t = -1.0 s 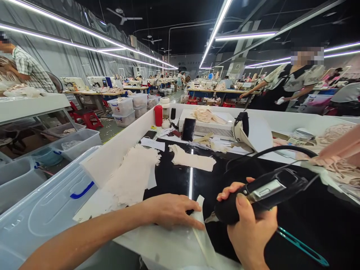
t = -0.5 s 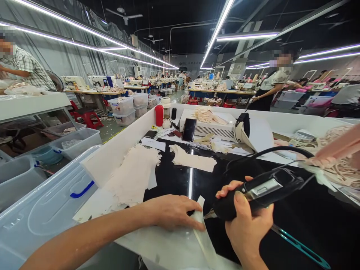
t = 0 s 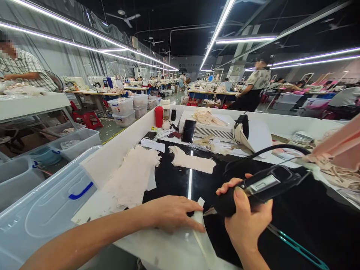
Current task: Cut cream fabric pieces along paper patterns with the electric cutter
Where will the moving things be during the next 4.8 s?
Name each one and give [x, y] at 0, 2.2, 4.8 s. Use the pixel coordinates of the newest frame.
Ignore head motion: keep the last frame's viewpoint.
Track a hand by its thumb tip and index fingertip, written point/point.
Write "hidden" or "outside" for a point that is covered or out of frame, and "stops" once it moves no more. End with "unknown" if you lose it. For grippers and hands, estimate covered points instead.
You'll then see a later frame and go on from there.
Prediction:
black electric cutter: [257, 190] [303, 174] [303, 174]
cream fabric piece: [200, 234] [187, 208] [187, 186]
left hand: [184, 225]/[204, 233] [174, 194]/[174, 201] [171, 169]/[171, 166]

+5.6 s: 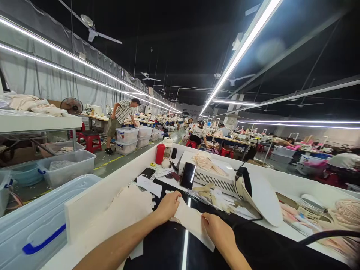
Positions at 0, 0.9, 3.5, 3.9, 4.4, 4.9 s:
cream fabric piece with curved edge: hidden hidden outside outside outside [185, 252]
left hand: [184, 201]/[182, 198] [158, 193]/[162, 192] [176, 237]/[171, 254] [186, 266]/[181, 251] outside/[188, 253] [154, 249]/[156, 249]
right hand: [203, 217]/[204, 224] [183, 252]/[175, 244] unknown

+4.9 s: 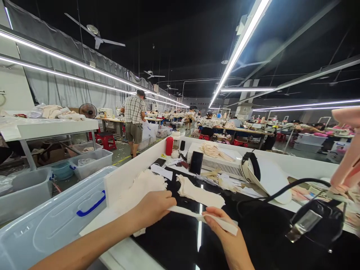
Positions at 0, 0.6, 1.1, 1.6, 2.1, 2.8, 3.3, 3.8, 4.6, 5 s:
black electric cutter: [316, 223] [316, 223] [316, 223] [316, 223] [316, 223] [316, 223] [312, 227] [245, 207] [242, 206] [247, 206]
cream fabric piece with curved edge: [194, 216] [184, 247] [192, 251] [188, 248] [188, 250] [189, 252] outside outside stops
left hand: [169, 214]/[170, 214] [200, 261]/[202, 259] [199, 264]/[203, 257] [193, 265]/[199, 252] [191, 263]/[196, 249] outside/[200, 256] outside outside [209, 258]/[211, 248] [208, 256]/[210, 254]
right hand: [204, 216]/[204, 212] [206, 269]/[204, 267] unknown

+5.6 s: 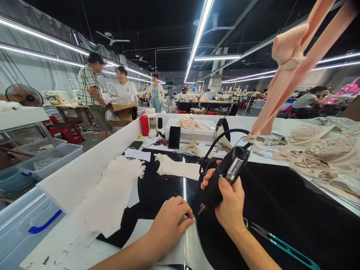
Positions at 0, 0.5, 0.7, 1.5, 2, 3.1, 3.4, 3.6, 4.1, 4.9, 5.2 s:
black electric cutter: [224, 176] [224, 177] [222, 178] [219, 177] [216, 175] [213, 175] [212, 175] [209, 175] [204, 176] [223, 174] [257, 206]
cream fabric piece with curved edge: [175, 245] [176, 245] [175, 245] [163, 243] [161, 242] [161, 242] [162, 242] [162, 242] [161, 242] [157, 233] [162, 232]
left hand: [189, 221]/[191, 222] [188, 222]/[189, 215] [188, 223]/[189, 213] [198, 242]/[196, 239] [198, 240]/[196, 235] [198, 240]/[197, 237] [199, 240]/[196, 236] [199, 240]/[196, 237] [198, 238]/[197, 240] [195, 232]/[190, 235] [182, 227]/[186, 220]
right hand: [216, 174]/[217, 167] [217, 174]/[216, 166] [215, 176]/[213, 169] [212, 178]/[214, 174] [212, 176]/[216, 169] [213, 177]/[218, 169] [211, 176]/[217, 168] [209, 176]/[215, 168] [206, 178]/[210, 169] [210, 178]/[217, 165] [232, 195]/[241, 185]

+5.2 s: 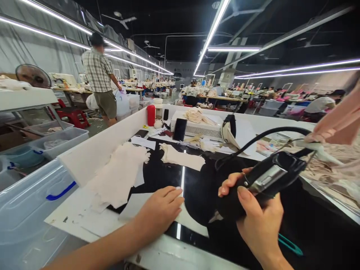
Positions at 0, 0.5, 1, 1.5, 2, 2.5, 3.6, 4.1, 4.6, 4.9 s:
black electric cutter: [262, 184] [261, 195] [260, 193] [259, 192] [258, 192] [261, 198] [272, 205] [277, 207] [275, 208] [273, 207]
left hand: [181, 207]/[185, 202] [206, 245]/[206, 234] [202, 242]/[203, 231] [202, 241]/[204, 232] [201, 242]/[204, 232] [201, 241]/[204, 231] [191, 219]/[191, 222] [192, 220]/[191, 226] stops
right hand: [234, 181]/[243, 174] [235, 192]/[243, 182] [232, 191]/[241, 181] [234, 190]/[243, 180] [233, 189]/[242, 182] [234, 196]/[242, 186] [241, 198]/[251, 189] [246, 204]/[251, 193] [244, 204]/[250, 192] [243, 202]/[248, 191]

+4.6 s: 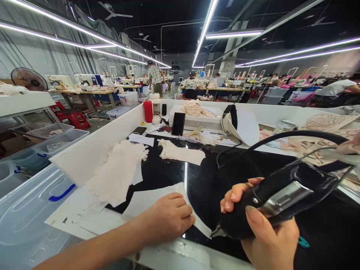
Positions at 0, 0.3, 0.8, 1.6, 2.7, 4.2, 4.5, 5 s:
black electric cutter: [277, 201] [275, 200] [275, 196] [249, 182] [264, 192] [277, 201] [268, 199] [278, 191]
cream fabric piece with curved edge: [167, 204] [167, 204] [167, 205] [167, 205] [166, 204] [166, 205] [166, 205] [182, 207]
left hand: [192, 215]/[191, 220] [193, 216]/[192, 222] [192, 219]/[192, 224] [192, 223]/[192, 225] [190, 220]/[193, 225] [192, 228]/[193, 228] [192, 227]/[194, 229] [179, 211]/[187, 213]
right hand: [243, 199]/[250, 185] [243, 196]/[248, 185] [242, 193]/[249, 182] [221, 180]/[233, 171] [235, 187]/[246, 178] [244, 195]/[253, 184] [236, 195]/[246, 184] [248, 184]/[258, 176]

